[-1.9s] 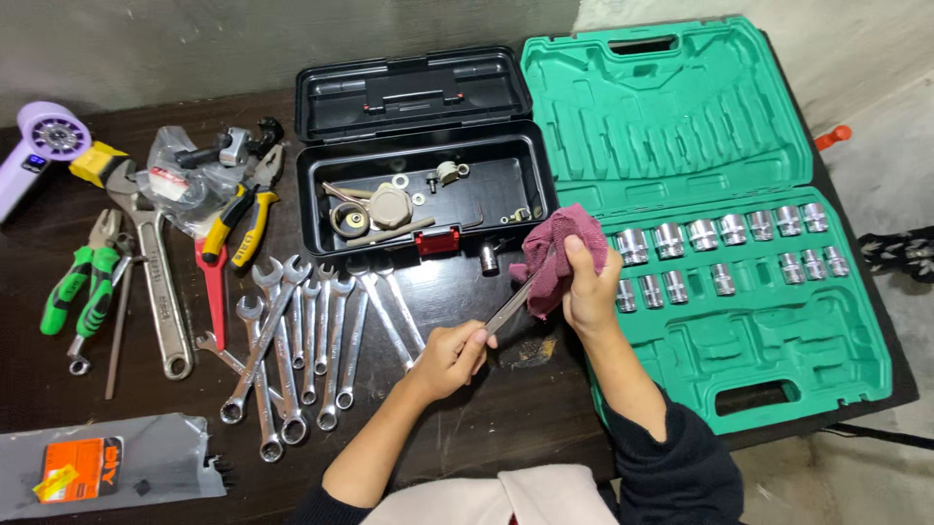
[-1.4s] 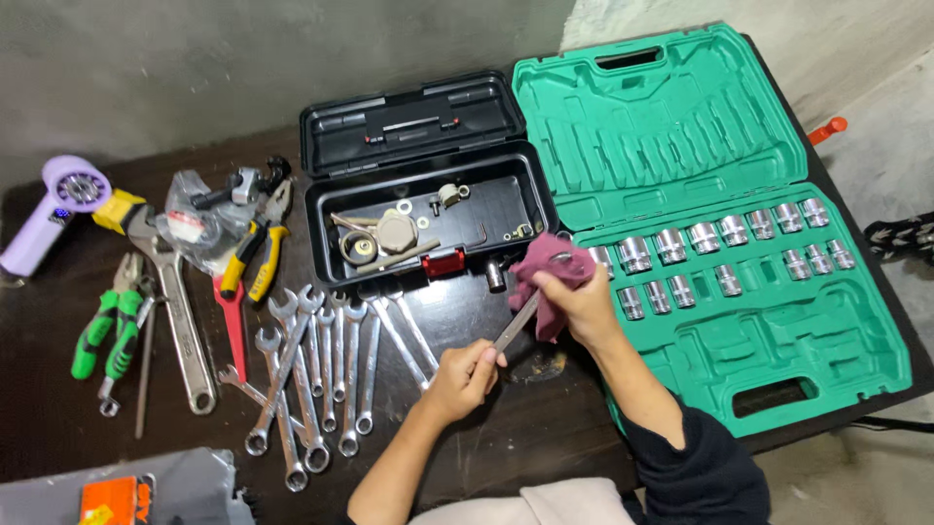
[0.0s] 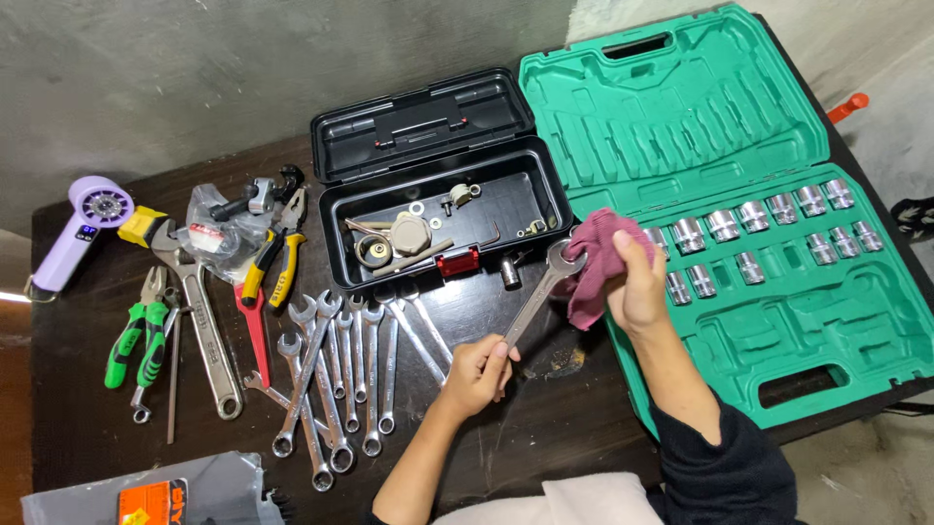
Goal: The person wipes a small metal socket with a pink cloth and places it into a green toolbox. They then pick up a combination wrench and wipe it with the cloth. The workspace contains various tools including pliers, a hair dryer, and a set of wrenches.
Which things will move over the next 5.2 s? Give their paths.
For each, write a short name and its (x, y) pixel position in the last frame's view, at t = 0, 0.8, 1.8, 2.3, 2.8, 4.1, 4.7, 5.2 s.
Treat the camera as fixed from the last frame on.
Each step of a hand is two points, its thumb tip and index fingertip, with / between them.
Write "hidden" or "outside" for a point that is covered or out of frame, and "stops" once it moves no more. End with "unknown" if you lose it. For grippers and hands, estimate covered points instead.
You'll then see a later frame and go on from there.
large silver combination wrench: (531, 308) (525, 312) (539, 316) (540, 315) (541, 317) (537, 320) (529, 319) (550, 316)
pink cloth: (597, 261) (543, 293) (568, 277) (576, 273) (586, 268) (567, 276) (538, 294) (606, 256)
right hand: (623, 235)/(603, 223) (531, 300)/(522, 283) (560, 288)/(551, 263) (569, 263)/(559, 251) (580, 253)/(570, 240) (560, 268)/(555, 259) (523, 301)/(524, 283) (606, 244)/(601, 227)

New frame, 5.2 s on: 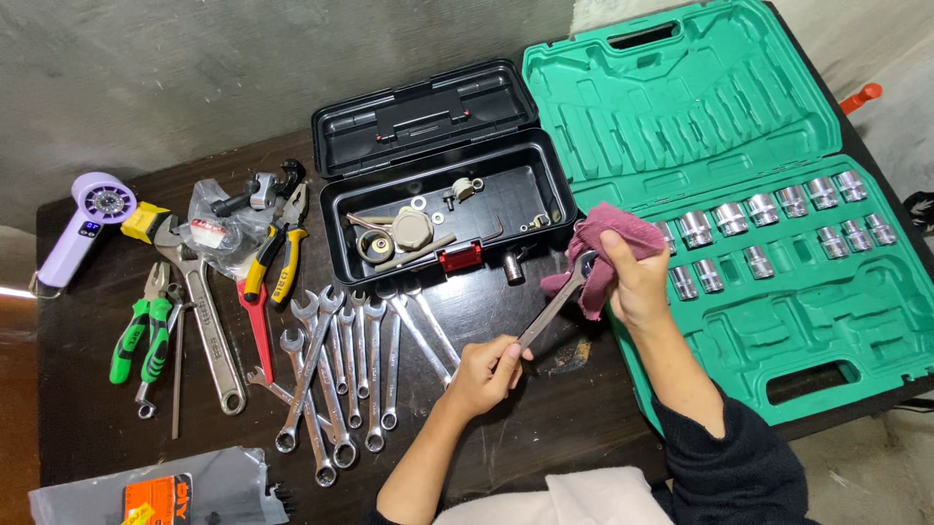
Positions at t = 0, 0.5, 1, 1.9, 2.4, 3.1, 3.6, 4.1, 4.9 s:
large silver combination wrench: (550, 311) (527, 314) (534, 308) (519, 307) (560, 304) (502, 343) (460, 325) (461, 304) (448, 313)
pink cloth: (607, 249) (542, 284) (559, 267) (515, 297) (582, 270) (508, 357) (526, 334) (535, 283) (521, 301)
left hand: (518, 346)/(527, 357) (508, 339)/(519, 352) (509, 341)/(519, 353) (502, 336)/(515, 350) (527, 363)/(528, 329) (456, 337)/(455, 302) (430, 327)/(419, 313) (423, 325)/(406, 318) (411, 317)/(400, 305)
right hand: (606, 237)/(602, 219) (527, 288)/(527, 277) (548, 274)/(545, 261) (512, 304)/(501, 301) (613, 231)/(582, 234) (501, 345)/(493, 362) (534, 329)/(519, 335) (546, 277)/(530, 277) (535, 312)/(514, 294)

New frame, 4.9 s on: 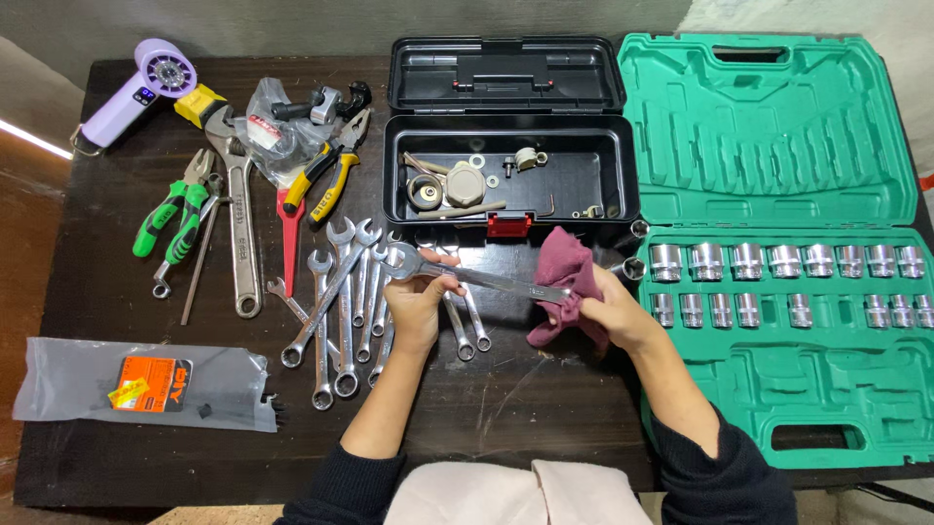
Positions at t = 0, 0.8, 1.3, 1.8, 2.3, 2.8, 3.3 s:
large silver combination wrench: (485, 279) (483, 270) (483, 267) (480, 267) (452, 269) (466, 269) (469, 270)
pink cloth: (565, 284) (575, 279) (574, 281) (565, 277) (574, 303) stops
left hand: (449, 273)/(439, 258) (440, 275)/(425, 263) (442, 274)/(428, 263) (436, 261)/(427, 258) (414, 248)/(402, 242) (428, 249)/(416, 244) (429, 250)/(417, 243)
right hand: (571, 300)/(554, 277) (574, 269)/(563, 260) (585, 278)/(563, 256) (553, 293)/(546, 266) (693, 494)/(672, 456) (742, 498)/(723, 461) (712, 434)/(697, 398)

